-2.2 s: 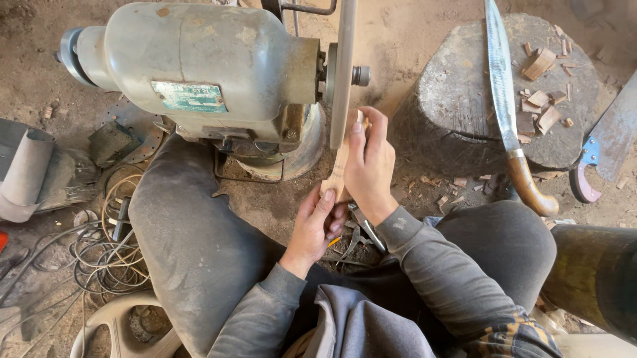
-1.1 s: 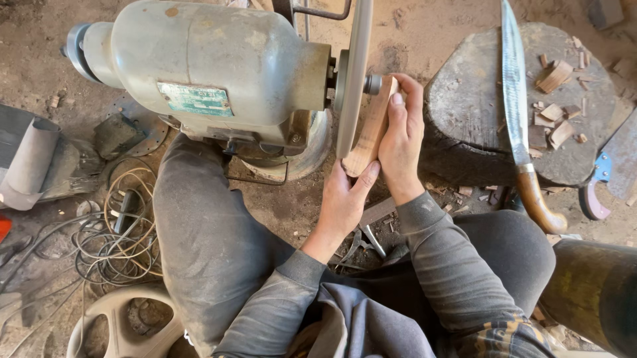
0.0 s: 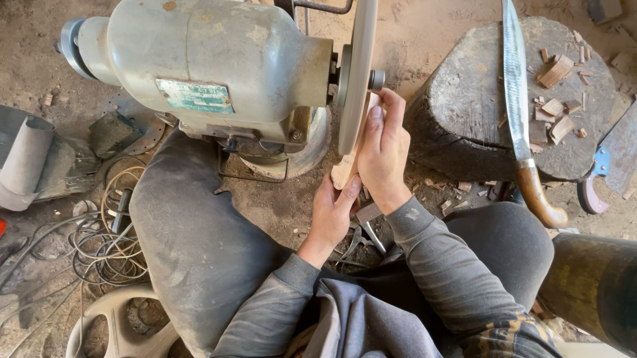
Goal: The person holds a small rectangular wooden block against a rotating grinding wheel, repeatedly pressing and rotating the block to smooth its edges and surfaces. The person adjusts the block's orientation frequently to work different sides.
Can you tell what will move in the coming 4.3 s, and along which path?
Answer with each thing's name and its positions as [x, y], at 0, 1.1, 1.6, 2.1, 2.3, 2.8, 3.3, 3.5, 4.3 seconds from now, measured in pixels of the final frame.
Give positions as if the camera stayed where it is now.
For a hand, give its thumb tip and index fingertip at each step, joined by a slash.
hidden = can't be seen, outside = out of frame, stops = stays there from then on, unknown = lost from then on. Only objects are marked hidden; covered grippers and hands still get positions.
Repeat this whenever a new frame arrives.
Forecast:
curved wooden block: [356, 144] [368, 176] [377, 123] [358, 135] [353, 146] [345, 171] [368, 179] [370, 169] [371, 124]
left hand: [355, 177]/[354, 175] [362, 212]/[336, 190] [381, 162]/[366, 148] [361, 168]/[356, 160] [358, 178]/[354, 173] [351, 205]/[347, 197] [360, 222]/[337, 195] [352, 205]/[339, 188] [364, 160]/[353, 153]
right hand: [380, 107]/[381, 91] [398, 156]/[393, 130] [405, 91]/[403, 72] [381, 98]/[383, 79] [374, 110]/[378, 92] [362, 143]/[368, 121] [394, 162]/[394, 134] [396, 155]/[399, 124] [395, 92]/[395, 71]

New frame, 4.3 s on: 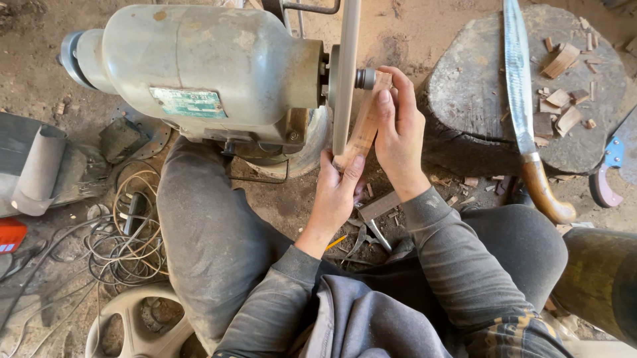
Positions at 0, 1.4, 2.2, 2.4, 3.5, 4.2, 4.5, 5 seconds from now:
curved wooden block: [364, 122] [369, 191] [367, 140] [361, 126] [380, 180] [378, 180] [369, 177] [365, 155]
left hand: [359, 158]/[350, 151] [348, 206]/[374, 235] [374, 184]/[383, 189] [366, 165]/[374, 171] [402, 228]/[395, 215] [397, 226]/[386, 199] [387, 223]/[382, 194] [381, 203]/[373, 187]
right hand: [385, 89]/[385, 67] [391, 165]/[378, 135] [371, 96]/[373, 92] [375, 85]/[370, 74] [396, 139]/[384, 126] [382, 148]/[379, 130] [372, 141]/[368, 125] [373, 110]/[372, 111]

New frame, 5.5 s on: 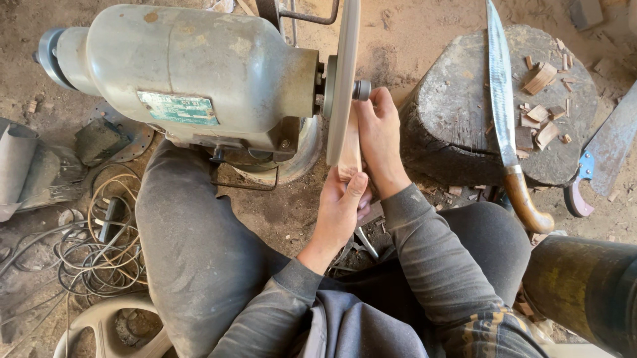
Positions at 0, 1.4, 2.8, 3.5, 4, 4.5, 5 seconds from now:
curved wooden block: [350, 137] [349, 174] [351, 156] [392, 206] [365, 165] [364, 161] [361, 165]
left hand: [359, 175]/[363, 167] [372, 207]/[360, 194] [372, 192]/[359, 175] [378, 192]/[379, 156] [364, 168]/[363, 163] [373, 163]/[368, 145] [382, 173]/[388, 167]
right hand: [359, 98]/[359, 103] [356, 131]/[359, 121] [362, 110]/[366, 106] [386, 161]/[377, 169] [384, 173]/[372, 153] [376, 165]/[368, 140] [370, 159]/[366, 136]

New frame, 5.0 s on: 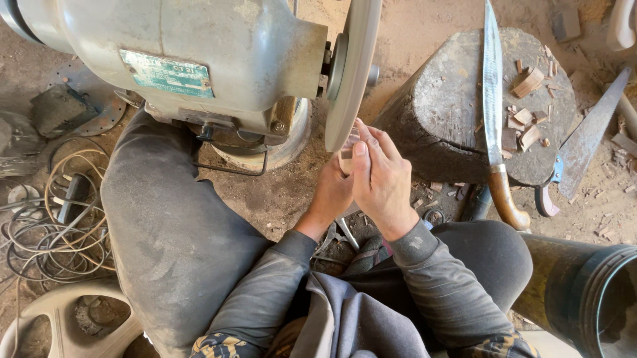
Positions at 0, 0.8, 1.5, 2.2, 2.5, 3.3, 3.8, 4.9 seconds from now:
left hand: [368, 162]/[373, 156] [360, 194]/[360, 196] [347, 202]/[342, 208] [354, 159]/[336, 153] [337, 141]/[327, 133] [352, 146]/[352, 143] [362, 159]/[362, 158] [360, 195]/[362, 200]
right hand: [361, 144]/[357, 121] [355, 123]/[356, 134] [361, 109]/[366, 136] [371, 148]/[374, 131] [367, 150]/[357, 133] [351, 150]/[356, 123] [353, 144]/[358, 118] [358, 131]/[360, 118]

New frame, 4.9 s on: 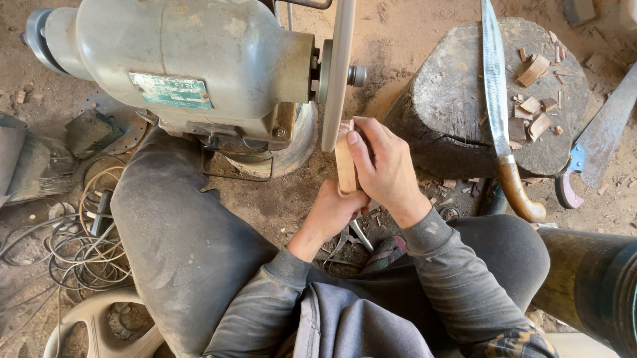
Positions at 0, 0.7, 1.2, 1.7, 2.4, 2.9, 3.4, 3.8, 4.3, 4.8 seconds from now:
curved wooden block: [345, 162] [344, 162] [344, 156] [345, 145] [347, 127] [348, 114] [349, 105] [348, 111] [347, 160] [359, 159]
left hand: [364, 195]/[366, 200] [361, 196]/[360, 206] [362, 186]/[358, 193] [364, 181]/[361, 188] [360, 164]/[359, 176] [360, 150]/[359, 164] [360, 137]/[360, 151] [360, 144]/[357, 161] [359, 200]/[356, 200] [364, 199]/[360, 172]
right hand: [353, 133]/[355, 120] [350, 114]/[352, 118] [352, 106]/[356, 112] [356, 94]/[357, 104] [359, 78]/[357, 89] [358, 68]/[360, 82] [362, 58]/[365, 77] [361, 61]/[363, 75] [358, 118]/[351, 107] [385, 140]/[370, 116]

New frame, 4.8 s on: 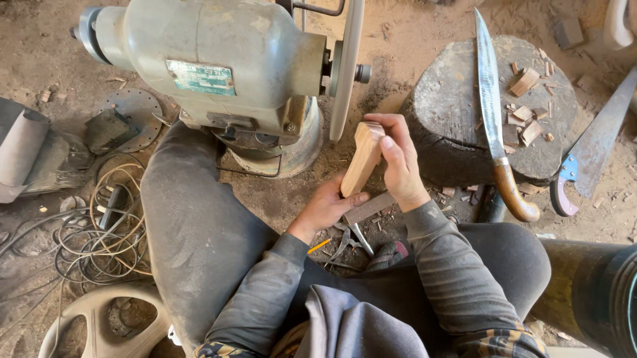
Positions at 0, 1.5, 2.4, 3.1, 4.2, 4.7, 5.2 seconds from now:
curved wooden block: [362, 159] [353, 136] [353, 115] [376, 105] [391, 158] [394, 163] [384, 131]
left hand: [366, 198]/[363, 173] [357, 179]/[366, 185] [350, 150]/[364, 159] [368, 150]/[378, 157] [378, 165]/[393, 153] [377, 162]/[399, 160] [381, 164]/[380, 153]
right hand: [386, 138]/[372, 118] [363, 94]/[360, 94] [365, 68]/[368, 82] [398, 60]/[390, 68] [422, 181]/[410, 170] [413, 134]/[404, 127] [393, 109]/[405, 86]

